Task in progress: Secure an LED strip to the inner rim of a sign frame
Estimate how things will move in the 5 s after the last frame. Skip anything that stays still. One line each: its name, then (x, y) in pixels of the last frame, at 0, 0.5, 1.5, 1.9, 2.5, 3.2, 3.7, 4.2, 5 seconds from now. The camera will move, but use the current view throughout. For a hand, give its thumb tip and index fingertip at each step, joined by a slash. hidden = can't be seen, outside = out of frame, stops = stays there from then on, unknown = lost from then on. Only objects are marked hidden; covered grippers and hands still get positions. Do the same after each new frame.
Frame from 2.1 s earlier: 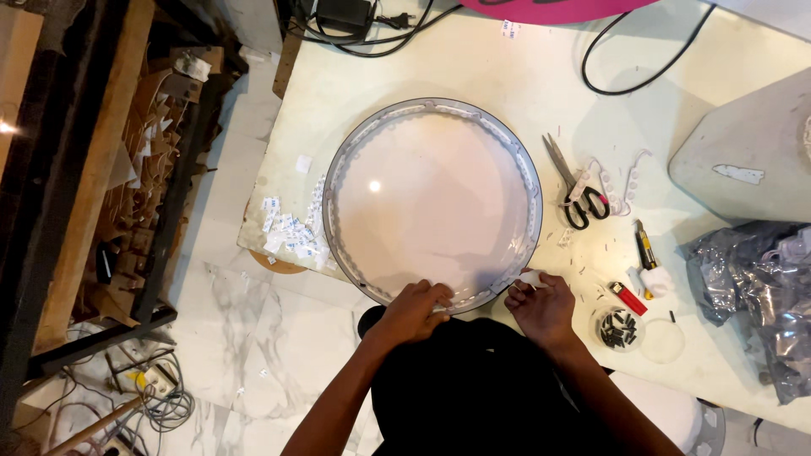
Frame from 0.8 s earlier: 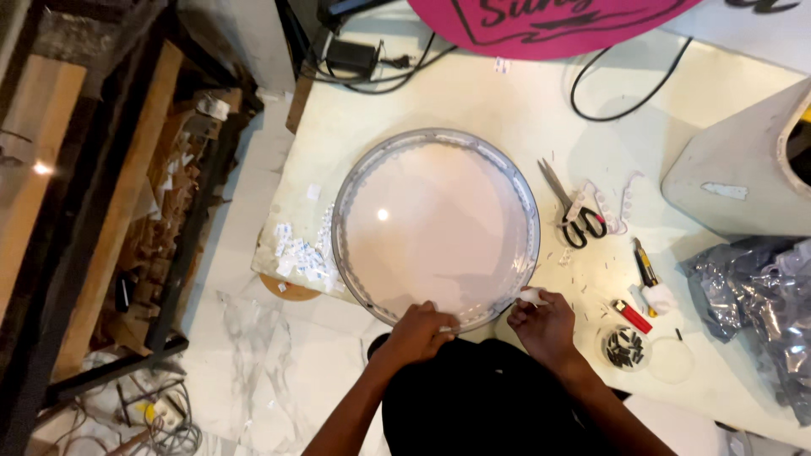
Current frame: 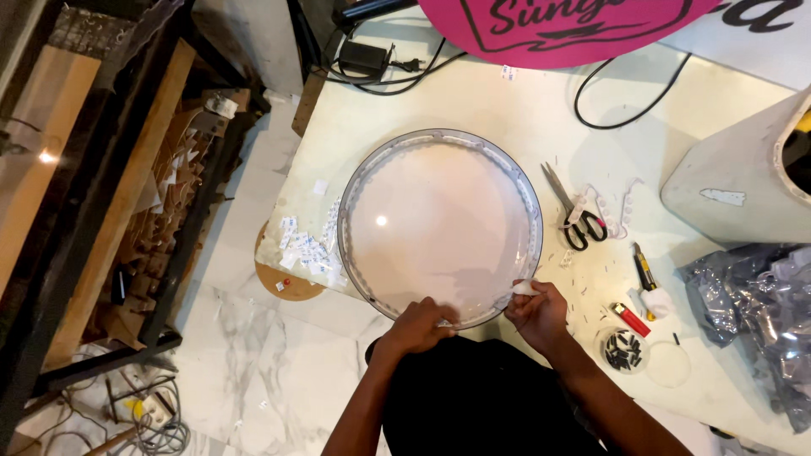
small white glue bottle: (525, 289) (526, 288) (532, 311) (541, 291) stops
left hand: (455, 333)/(454, 323) (454, 332)/(454, 324) (408, 326)/(408, 320) (442, 315)/(431, 316) (429, 308)/(431, 310) (434, 312)/(436, 311) (433, 313)/(438, 313) (436, 311)/(441, 311) (429, 324)/(439, 318)
right hand: (534, 281)/(512, 282) (537, 281)/(515, 281) (542, 306)/(527, 306) (555, 286)/(538, 283) stops

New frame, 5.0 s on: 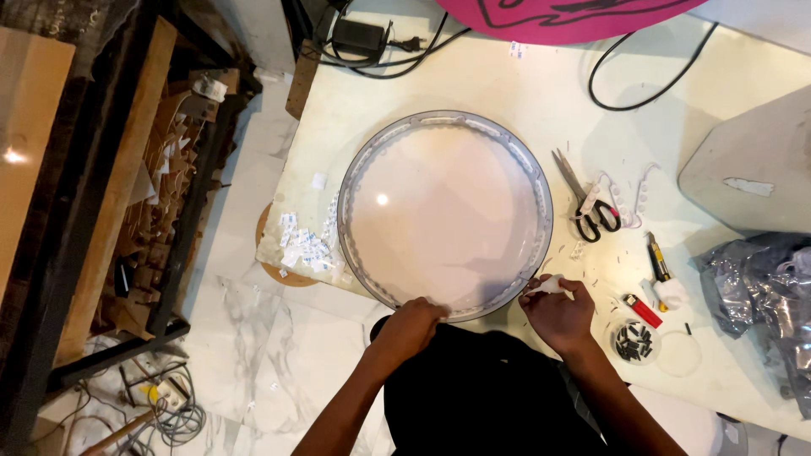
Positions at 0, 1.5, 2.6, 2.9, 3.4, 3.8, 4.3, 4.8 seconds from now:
small white glue bottle: (550, 285) (565, 267) stops
left hand: (438, 325)/(448, 317) (460, 304)/(465, 307) (463, 304)/(466, 304) (462, 304)/(465, 306) (459, 309)/(464, 303) (457, 310)/(462, 308) (459, 328)/(463, 324) (459, 324)/(467, 321)
right hand: (563, 281)/(545, 278) (580, 263)/(561, 257) stops

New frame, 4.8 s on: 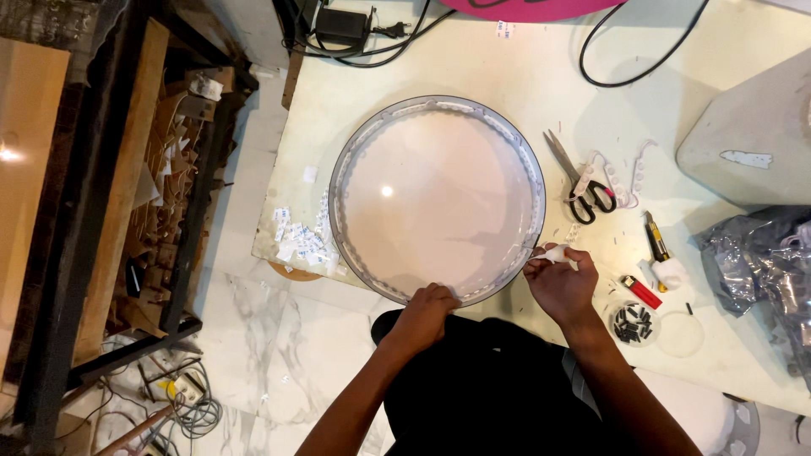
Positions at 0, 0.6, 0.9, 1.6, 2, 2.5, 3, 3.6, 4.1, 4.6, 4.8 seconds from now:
small white glue bottle: (555, 255) (538, 267) (524, 276) (516, 281) (509, 284) (506, 283) stops
right hand: (568, 249)/(548, 246) (553, 261)/(530, 260) (534, 272)/(513, 270) (527, 275)/(507, 275) (516, 277)/(502, 277) (504, 283)/(496, 285) (502, 286)/(494, 284) stops

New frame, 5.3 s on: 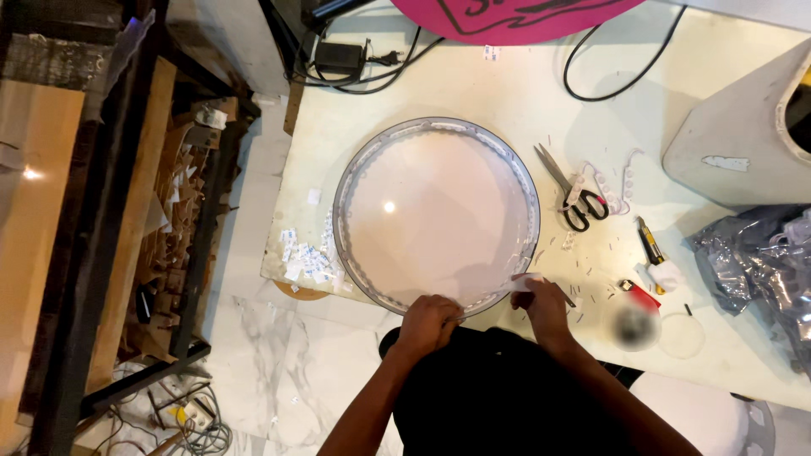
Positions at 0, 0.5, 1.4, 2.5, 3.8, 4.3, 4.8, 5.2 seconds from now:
right hand: (526, 279)/(514, 279) (537, 269)/(518, 265) (515, 279)/(507, 271) (503, 291)/(503, 278) stops

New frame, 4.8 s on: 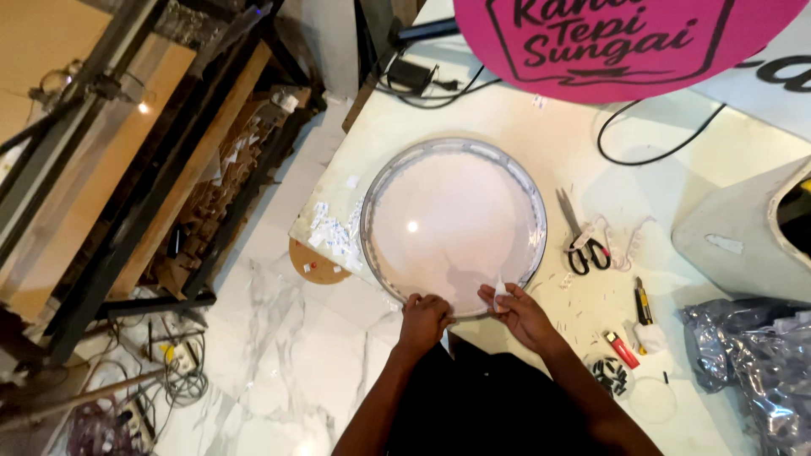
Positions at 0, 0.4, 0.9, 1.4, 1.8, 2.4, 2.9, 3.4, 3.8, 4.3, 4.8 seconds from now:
round sign frame with LED strip: (454, 228) (454, 229) (454, 227) (454, 227) (452, 226) (452, 223) (443, 214) stops
small white glue bottle: (501, 291) (501, 291) (503, 292) (502, 292) (511, 295) (507, 311) (534, 281) (531, 286) (516, 294) (504, 288) (498, 283)
left hand: (451, 319)/(447, 315) (453, 320)/(449, 317) (456, 321)/(454, 309) (453, 319)/(454, 313) (448, 320)/(449, 311) (409, 306)/(408, 298) (446, 310)/(445, 304) (452, 306)/(453, 301) stops
right hand: (495, 298)/(499, 288) (496, 299)/(502, 288) (497, 298)/(502, 288) (496, 297)/(502, 287) (506, 303)/(509, 291) (510, 308)/(508, 303) (540, 283)/(539, 270) (532, 289)/(527, 279) (518, 291)/(509, 292) (505, 283)/(499, 292) (494, 276)/(490, 290)

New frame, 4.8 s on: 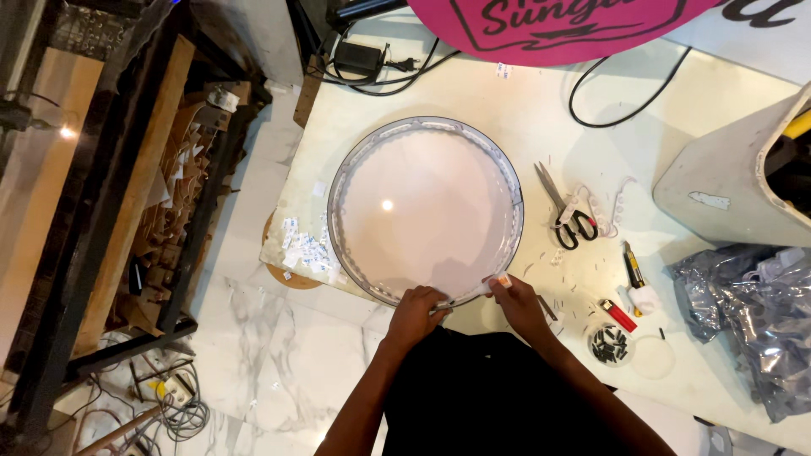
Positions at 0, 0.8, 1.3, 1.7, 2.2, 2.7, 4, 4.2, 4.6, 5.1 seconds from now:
small white glue bottle: (495, 284) (491, 285) (491, 285) (502, 278) (487, 282) (468, 292) stops
right hand: (490, 277)/(487, 291) (482, 283)/(484, 290) (482, 284)/(483, 292) (499, 274)/(492, 284) (475, 286)/(474, 288) (459, 298)/(464, 302) (453, 291)/(458, 285) (455, 292)/(462, 301) (458, 296)/(461, 298) (461, 292)/(467, 288)

